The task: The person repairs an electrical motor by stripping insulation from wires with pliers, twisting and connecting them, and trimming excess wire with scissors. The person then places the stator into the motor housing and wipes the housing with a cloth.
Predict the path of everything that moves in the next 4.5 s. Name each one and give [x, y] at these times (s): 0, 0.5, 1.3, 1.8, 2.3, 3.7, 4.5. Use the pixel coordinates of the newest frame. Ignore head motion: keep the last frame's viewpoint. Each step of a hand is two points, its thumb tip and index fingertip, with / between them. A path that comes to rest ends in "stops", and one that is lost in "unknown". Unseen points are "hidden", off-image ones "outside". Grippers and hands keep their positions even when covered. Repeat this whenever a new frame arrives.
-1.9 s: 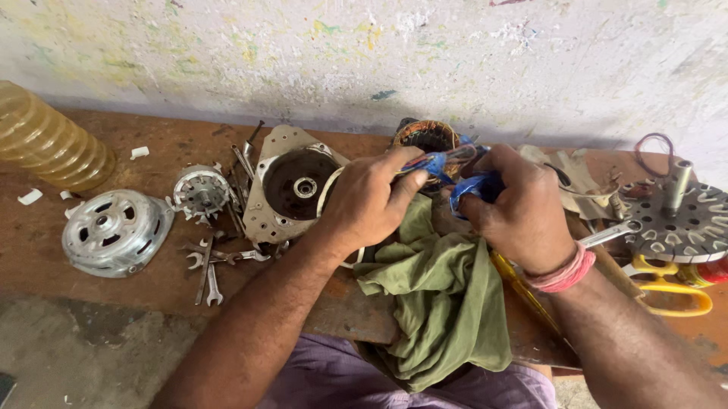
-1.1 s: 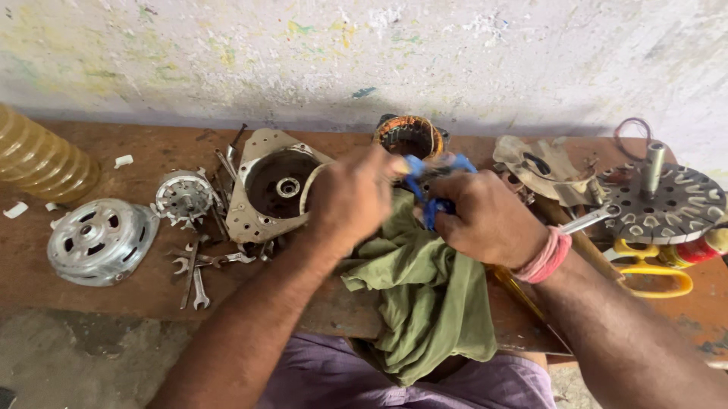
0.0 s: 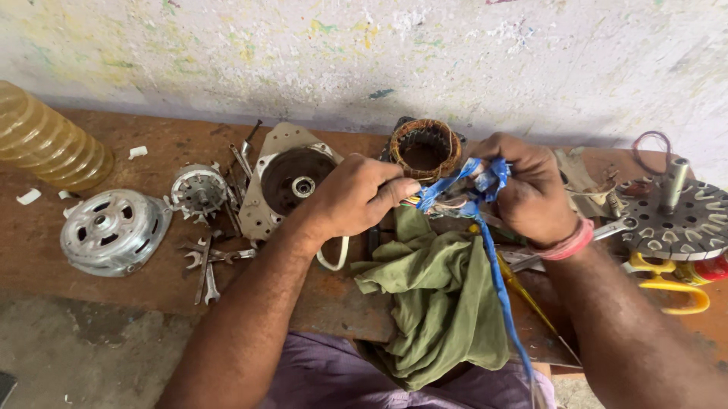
white cable with coloured wire leads: [412, 199] [399, 164] [404, 190] [419, 196] [399, 175] [416, 177] [408, 184]
strip of blue insulating tape: [482, 177] [431, 248] [459, 193] [509, 206] [446, 246] [457, 197] [484, 209]
blue-wrapped wire harness: [498, 278] [490, 191] [587, 229] [520, 285] [470, 187] [533, 187] [508, 243]
left hand: [417, 187]/[398, 195] [395, 138]/[383, 169] [400, 169]/[391, 204] [419, 184]/[398, 198] [399, 155]/[383, 180] [428, 189]/[422, 167] [416, 183]/[403, 186]
right hand: [479, 172]/[469, 171] [425, 251]/[422, 245] [464, 205]/[444, 177] [524, 187]/[508, 205] [435, 244]/[431, 255] [466, 207]/[446, 194] [471, 209]/[466, 214]

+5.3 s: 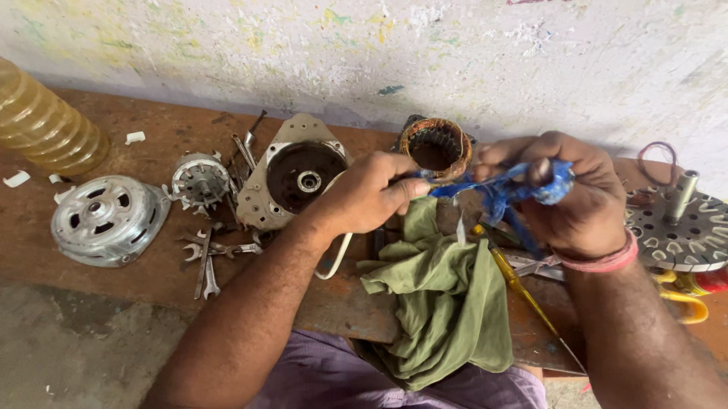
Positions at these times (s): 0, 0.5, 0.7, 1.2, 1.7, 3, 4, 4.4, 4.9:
white cable with coloured wire leads: [419, 182] [411, 166] [410, 164] [374, 171] [374, 171] [395, 186] [411, 175] [392, 173] [424, 177]
strip of blue insulating tape: [523, 187] [479, 274] [494, 301] [482, 221] [454, 184] hidden [284, 338] stops
blue-wrapped wire harness: [521, 231] [537, 172] [530, 175] [588, 212] [588, 212] [510, 160] [524, 173] [515, 184] [524, 183]
left hand: [424, 188]/[421, 192] [407, 157]/[420, 152] [408, 175]/[418, 141] [467, 223]/[460, 152] [446, 210]/[447, 125] [355, 317]/[358, 271] [413, 135]/[406, 144] [384, 104]/[376, 92] [424, 179]/[430, 92]
right hand: [545, 173]/[527, 176] [480, 277]/[447, 260] [476, 293]/[456, 290] [507, 215]/[480, 191] [478, 198]/[487, 166] [493, 157]/[488, 139] [490, 180]/[490, 158] [478, 190]/[480, 172] [490, 183]/[491, 180]

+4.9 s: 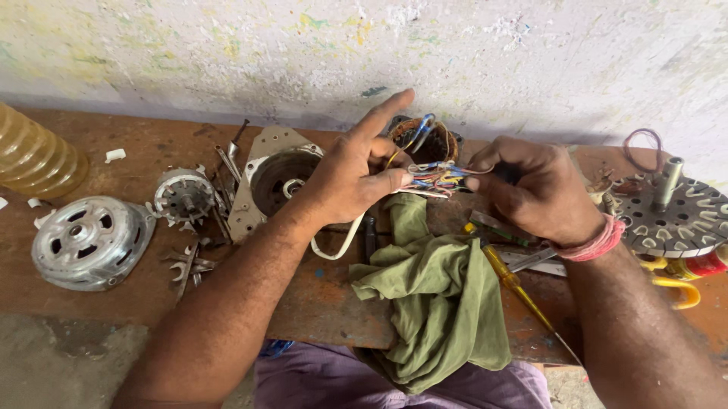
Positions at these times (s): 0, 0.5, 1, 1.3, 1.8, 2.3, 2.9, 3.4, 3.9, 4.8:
white cable with coloured wire leads: [407, 178] [400, 185] [400, 190] [403, 196] [405, 198] [408, 202] [407, 197] [404, 182] [408, 184] [411, 182]
blue-wrapped wire harness: [500, 180] [501, 196] [585, 254] [585, 254] [585, 254] [585, 254] [585, 254] [599, 251] [594, 251] [585, 253]
left hand: [408, 181]/[408, 95] [409, 173]/[422, 143] [411, 167]/[406, 166] [431, 184]/[413, 181] [414, 189]/[417, 192] [425, 187]/[411, 198] [412, 190]/[407, 196] [396, 171]/[403, 163] [396, 179]/[417, 155] [398, 173]/[410, 141]
right hand: [473, 181]/[473, 178] [489, 165]/[489, 173] [474, 175]/[478, 181] [422, 214]/[435, 175] [471, 174]/[467, 172] [423, 196]/[424, 178] [449, 195]/[454, 182] [443, 200]/[450, 182] [449, 193]/[455, 193] [434, 197]/[437, 171]

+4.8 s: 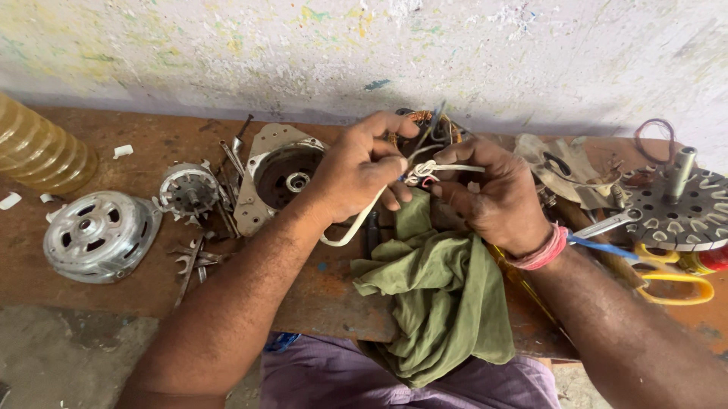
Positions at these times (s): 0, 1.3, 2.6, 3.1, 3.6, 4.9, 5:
white cable with coloured wire leads: [412, 174] [402, 171] [427, 185] [420, 180] [413, 172] [420, 165] [422, 163]
blue-wrapped wire harness: [586, 242] hidden [586, 250] [560, 233] hidden hidden hidden
left hand: [398, 164]/[411, 132] [392, 174]/[407, 159] [414, 202]/[420, 177] [405, 175]/[403, 175] [398, 171]/[410, 151] [416, 172]/[411, 153] [413, 169]/[409, 152]
right hand: [435, 188]/[438, 162] [474, 177]/[477, 196] [443, 205]/[444, 195] [532, 134]/[520, 135] [441, 222]/[447, 209] [451, 180]/[452, 173] [453, 171]/[456, 164]

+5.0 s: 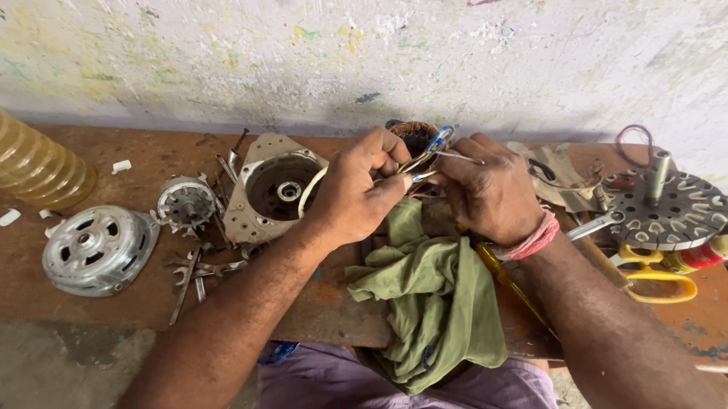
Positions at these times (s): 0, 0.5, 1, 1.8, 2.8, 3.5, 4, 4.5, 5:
white cable with coloured wire leads: [412, 173] [410, 169] [356, 159] [390, 183] [426, 202] [419, 196] [420, 190] [436, 201] [388, 193]
left hand: [404, 179]/[399, 163] [403, 172]/[395, 162] [348, 165]/[349, 151] [380, 194]/[391, 177] [432, 222]/[429, 221] [427, 198]/[421, 189] [418, 194]/[425, 189] [438, 214]/[432, 212] [394, 208]/[408, 199]
right hand: [442, 180]/[445, 173] [470, 156]/[470, 155] [509, 121]/[519, 124] [474, 174]/[470, 179] [439, 235]/[438, 231] [443, 200]/[449, 199] [467, 168]/[472, 196] [523, 120]/[542, 150] [507, 117]/[517, 123]

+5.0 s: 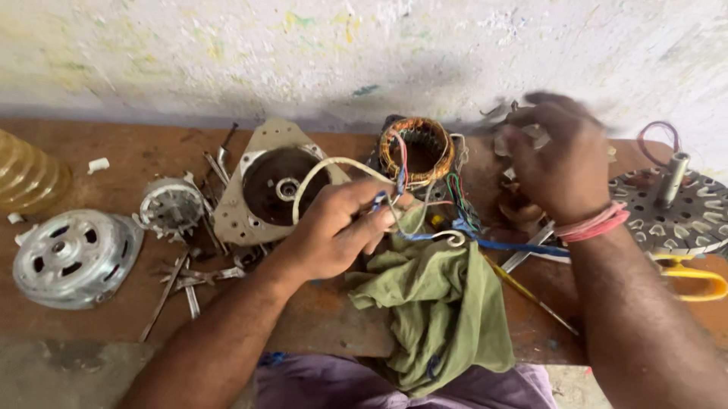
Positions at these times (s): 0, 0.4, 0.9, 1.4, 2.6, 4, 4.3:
white cable with coloured wire leads: [387, 202] [424, 192] [426, 171] [429, 184] [434, 188] [427, 188] [427, 188]
left hand: [393, 219]/[408, 208] [416, 196]/[412, 205] [433, 175]/[431, 177] [440, 188]/[437, 167] [446, 187]/[439, 180] [441, 194]/[442, 188] [440, 191]/[443, 186]
right hand: [510, 122]/[520, 128] [463, 182]/[451, 183] [499, 142]/[511, 129] [463, 172]/[462, 156] [463, 190]/[480, 160] [461, 184]/[462, 182] [461, 186]/[462, 184]

